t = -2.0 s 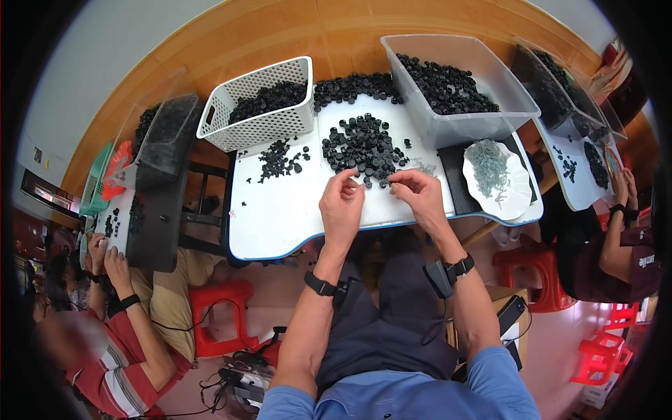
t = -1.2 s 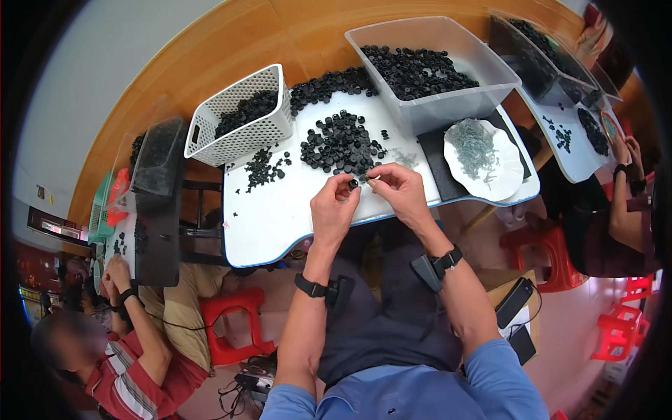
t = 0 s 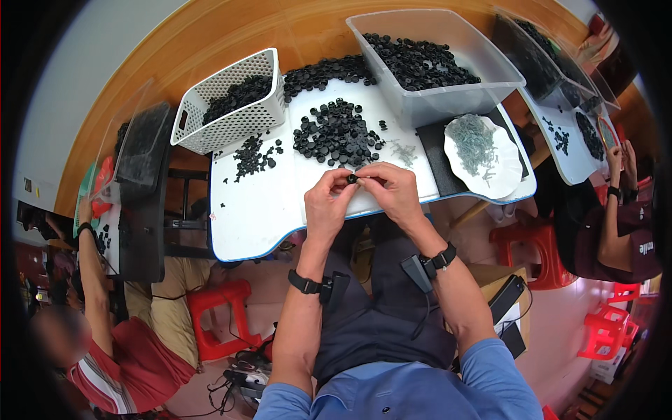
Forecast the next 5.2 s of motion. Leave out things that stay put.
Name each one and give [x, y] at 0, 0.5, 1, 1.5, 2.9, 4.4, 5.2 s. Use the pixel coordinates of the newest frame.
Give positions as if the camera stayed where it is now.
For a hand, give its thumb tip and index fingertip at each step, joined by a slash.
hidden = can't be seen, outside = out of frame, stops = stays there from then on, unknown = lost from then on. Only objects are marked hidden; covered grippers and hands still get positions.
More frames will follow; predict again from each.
small black plastic cap: [352, 178] [353, 180] [354, 181] [354, 181] [353, 183] [349, 175] [334, 170]
left hand: [353, 185]/[347, 171] [356, 185]/[350, 175] [357, 186]/[350, 176] [356, 186]/[350, 176] [355, 188]/[353, 178] [354, 180]/[350, 170] [336, 175]/[334, 166]
right hand: [362, 179]/[360, 173] [363, 180]/[361, 174] [364, 182]/[362, 177] [363, 183]/[360, 178] [361, 181]/[361, 178] [412, 166]/[413, 167] [387, 160]/[383, 157]

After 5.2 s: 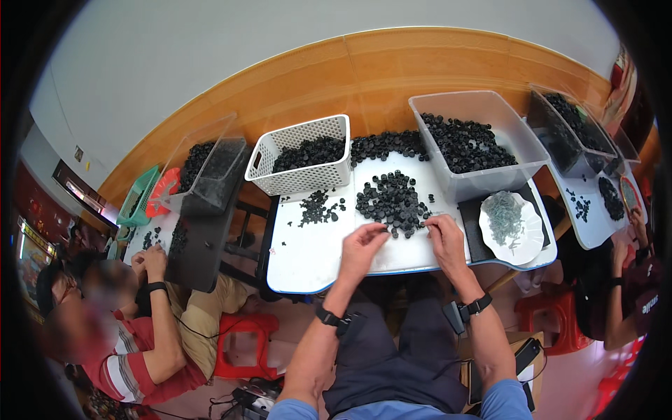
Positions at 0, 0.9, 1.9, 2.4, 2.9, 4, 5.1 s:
small black plastic cap: [385, 230] [382, 234] [403, 242] stops
left hand: [386, 235]/[385, 227] [391, 238]/[383, 231] [406, 247]/[403, 237] [405, 246]/[404, 237] [406, 246]/[403, 238] [407, 247]/[407, 235] [403, 245]/[398, 236]
right hand: [430, 227]/[427, 223] [426, 225]/[425, 220] [415, 242]/[416, 238] [411, 243]/[412, 237] [410, 242]/[411, 238] [413, 242]/[412, 237] [412, 237]/[411, 231]

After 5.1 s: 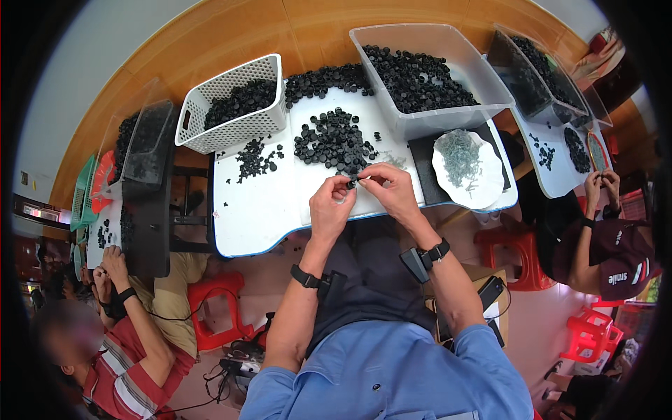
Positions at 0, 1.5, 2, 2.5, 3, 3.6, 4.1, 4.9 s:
left hand: [353, 190]/[346, 180] [359, 192]/[352, 182] [358, 194]/[352, 182] [358, 193]/[353, 183] [355, 192]/[350, 181] [349, 184]/[350, 181] [358, 188]/[357, 183] [336, 180]/[329, 171]
right hand: [362, 182]/[361, 176] [364, 185]/[362, 181] [363, 186]/[361, 181] [363, 187]/[362, 183] [360, 190]/[357, 185] [356, 201]/[356, 179] [370, 184]/[371, 180] [383, 172]/[382, 165]

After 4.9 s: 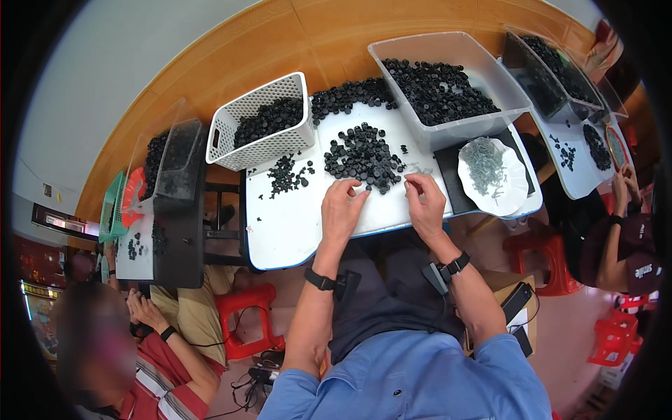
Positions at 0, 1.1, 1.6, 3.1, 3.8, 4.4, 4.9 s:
small translucent gray pin: hidden hidden hidden [420, 192] [379, 189] hidden hidden
left hand: [365, 194]/[357, 185] [369, 194]/[366, 185] [371, 194]/[368, 186] [371, 198]/[369, 188] stops
right hand: [409, 184]/[408, 177] [424, 160]/[424, 159] [422, 163]/[424, 164] [428, 192]/[428, 191] [381, 187]/[380, 186] [378, 191]/[379, 188] [381, 199]/[381, 193]

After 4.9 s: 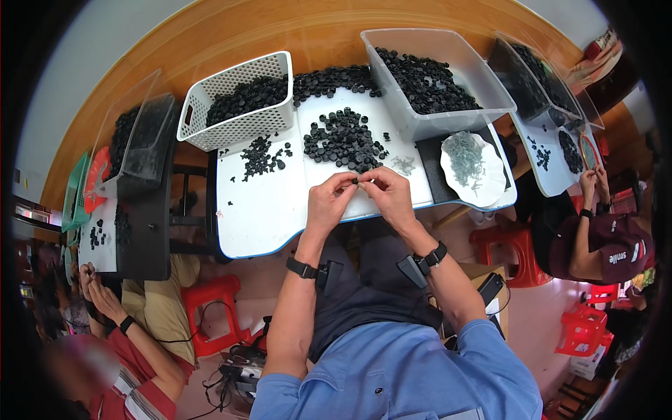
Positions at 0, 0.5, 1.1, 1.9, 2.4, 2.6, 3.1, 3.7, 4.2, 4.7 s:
small black plastic cap: hidden hidden hidden [345, 167] [342, 172] [344, 176] [348, 183] stops
left hand: [355, 185]/[353, 175] [357, 187]/[353, 178] [355, 186]/[351, 178] [350, 175]/[346, 164] [346, 179]/[340, 169] [345, 181]/[341, 172] [347, 190]/[344, 178] [347, 189]/[344, 177] [350, 190]/[349, 178] [352, 190]/[350, 178]
right hand: [362, 184]/[362, 179] [360, 184]/[360, 180] [359, 179]/[354, 173] [372, 175]/[372, 165] [368, 176]/[367, 168] [367, 178]/[365, 170] [358, 186]/[357, 177] stops

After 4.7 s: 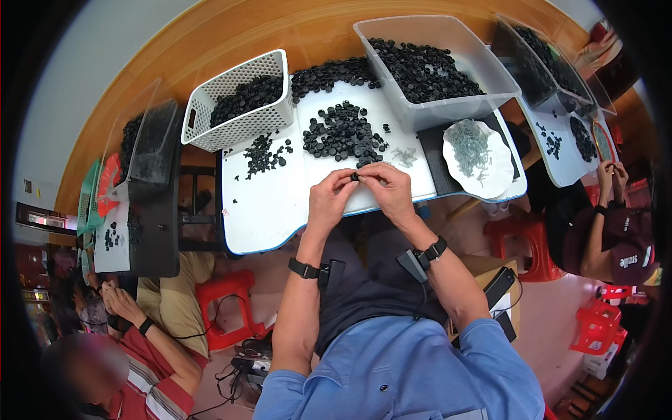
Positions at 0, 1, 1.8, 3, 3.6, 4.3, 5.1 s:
small black plastic cap: hidden hidden hidden [314, 153] [325, 162] [341, 167] [346, 172]
left hand: [354, 184]/[352, 171] [354, 183]/[354, 171] [353, 175]/[352, 169] [317, 160]/[313, 149] [330, 168]/[324, 158] [346, 172]/[338, 165] [352, 176]/[345, 168]
right hand: [363, 177]/[361, 172] [363, 180]/[357, 174] [367, 175]/[367, 168] [380, 169]/[388, 175] [377, 169]/[387, 175] [413, 154]/[413, 152] [394, 158]/[393, 156]

